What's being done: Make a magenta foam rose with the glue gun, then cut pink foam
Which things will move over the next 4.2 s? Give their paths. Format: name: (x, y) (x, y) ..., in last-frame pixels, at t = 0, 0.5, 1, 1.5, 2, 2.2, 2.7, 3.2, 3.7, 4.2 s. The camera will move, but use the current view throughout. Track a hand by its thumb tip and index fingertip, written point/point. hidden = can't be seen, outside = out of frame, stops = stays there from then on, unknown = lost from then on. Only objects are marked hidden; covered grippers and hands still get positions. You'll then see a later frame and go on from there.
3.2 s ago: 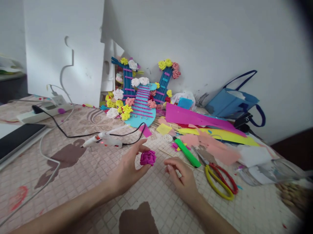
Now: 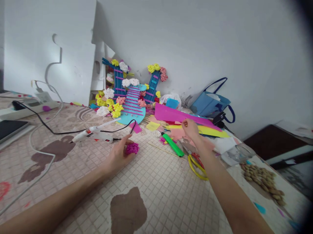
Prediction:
pink foam strip: hidden hidden (168, 125) (140, 164) (145, 169) (146, 168) (145, 169) (149, 168) stops
left hand: (133, 152)/(133, 136) (132, 153)/(133, 137) (132, 152)/(133, 137) (131, 152)/(132, 137) (131, 151)/(132, 136) (131, 151)/(132, 137) (131, 152)/(132, 137) (135, 161)/(141, 151) (137, 169)/(139, 170) (136, 168)/(140, 165)
right hand: (179, 124)/(180, 122) (160, 125)/(161, 122) (172, 123)/(172, 120) (156, 161)/(152, 164) (156, 164)/(154, 164) (157, 158)/(154, 158) (156, 159)/(154, 159) (169, 145)/(167, 145) (185, 140)/(185, 143) (162, 131)/(162, 129)

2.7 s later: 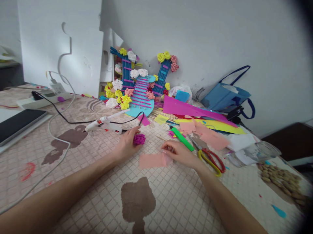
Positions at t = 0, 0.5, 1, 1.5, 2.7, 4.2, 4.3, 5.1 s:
scissors with yellow and red handles: (208, 157) (208, 157) (208, 157) (208, 157) (208, 157) (208, 157) (208, 157) (218, 142)
left hand: (140, 143)/(141, 128) (144, 152)/(150, 142) (146, 160)/(147, 161) (145, 159)/(149, 156) (144, 159)/(148, 158) (144, 157)/(148, 153) (143, 157)/(148, 153) (149, 157)/(147, 154)
right hand: (165, 152)/(162, 152) (179, 139)/(176, 139) (195, 135)/(196, 138) (171, 125)/(170, 122) (187, 117)/(189, 120) unknown

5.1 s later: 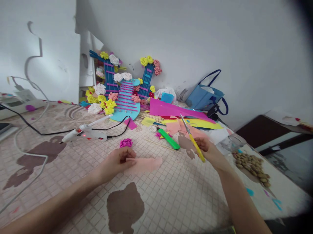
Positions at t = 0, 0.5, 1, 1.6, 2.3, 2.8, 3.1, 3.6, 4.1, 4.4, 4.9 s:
pink foam strip: (145, 164) (140, 165) (140, 158) (134, 170) (134, 168) (130, 174) (125, 182) (119, 169) (120, 159) (121, 162) (120, 165)
scissors with yellow and red handles: (193, 140) (155, 141) (158, 146) (153, 151) (155, 149) (151, 151) (149, 153) (150, 159) (153, 164) (152, 175) (149, 174)
left hand: (136, 161)/(134, 158) (136, 159)/(135, 152) (130, 153)/(130, 147) (134, 161)/(136, 159) (136, 170)/(134, 169) (139, 171)/(133, 171) (137, 177)/(134, 175) (133, 155)/(128, 160) (127, 149)/(128, 151) (129, 150)/(132, 152) (128, 153)/(132, 154)
right hand: (191, 148)/(192, 142) (151, 153)/(154, 149) (153, 160)/(159, 152) (151, 163)/(153, 158) (150, 163)/(153, 156) (145, 166)/(149, 158) (142, 170)/(148, 161) (145, 170)/(151, 162) (153, 176)/(157, 173) (156, 188)/(162, 188) (154, 187)/(156, 186)

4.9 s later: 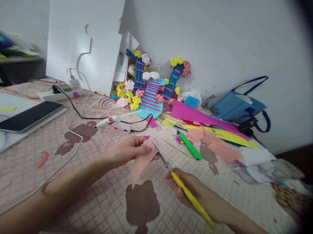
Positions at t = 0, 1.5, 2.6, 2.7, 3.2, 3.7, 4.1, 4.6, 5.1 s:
pink foam strip: (144, 160) (142, 166) (142, 166) (142, 167) (141, 178) (146, 172) (146, 173) (141, 162) (140, 147)
scissors with yellow and red handles: (177, 179) (177, 181) (176, 181) (176, 182) (170, 156) (177, 154) (176, 155) (175, 155) (176, 163)
left hand: (154, 151)/(155, 152) (155, 157)/(157, 159) (155, 158)/(157, 160) (155, 158)/(157, 161) (161, 165)/(157, 167) (158, 167)/(151, 168) (159, 167)/(148, 169) (154, 154)/(147, 157) (146, 143)/(146, 139)
right hand: (174, 193)/(176, 192) (168, 191)/(171, 194) (169, 187)/(176, 197) (170, 187)/(176, 197) (157, 167)/(163, 163) (167, 155)/(168, 158) (162, 162)/(166, 159) (170, 155)/(166, 159) (170, 171)/(172, 174)

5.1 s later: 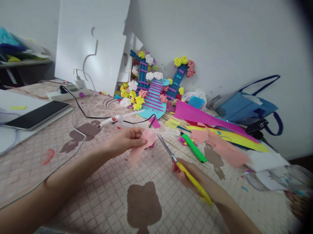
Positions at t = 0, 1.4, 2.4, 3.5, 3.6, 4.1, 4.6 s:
left hand: (149, 143)/(149, 139) (148, 136)/(140, 130) (149, 145)/(156, 131) (150, 149)/(158, 135) stops
right hand: (173, 173)/(175, 176) (176, 176)/(175, 179) (181, 175)/(177, 175) (176, 178)/(176, 181) (176, 178)/(175, 182) (175, 177)/(176, 182) (175, 174)/(179, 184)

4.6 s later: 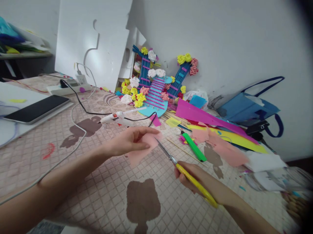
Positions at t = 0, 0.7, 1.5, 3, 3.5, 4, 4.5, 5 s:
pink foam strip: (144, 150) (145, 150) (146, 155) (146, 157) (145, 159) (140, 147) (134, 159) (143, 163)
scissors with yellow and red handles: (180, 168) (180, 171) (179, 169) (179, 170) (178, 170) (182, 164) (184, 161) (170, 153)
left hand: (152, 147)/(160, 134) (152, 148)/(160, 135) (154, 153)/(164, 140) (153, 155)/(162, 142) (154, 158)/(163, 144) (149, 144)/(157, 132) (144, 156)/(154, 137) (155, 163)/(160, 141)
right hand: (175, 172)/(179, 182) (177, 181)/(176, 182) (174, 178)/(174, 181) (174, 181)/(175, 183) (172, 181)/(176, 183) (180, 170)/(176, 175) (184, 163)/(174, 169) (157, 159)/(162, 158)

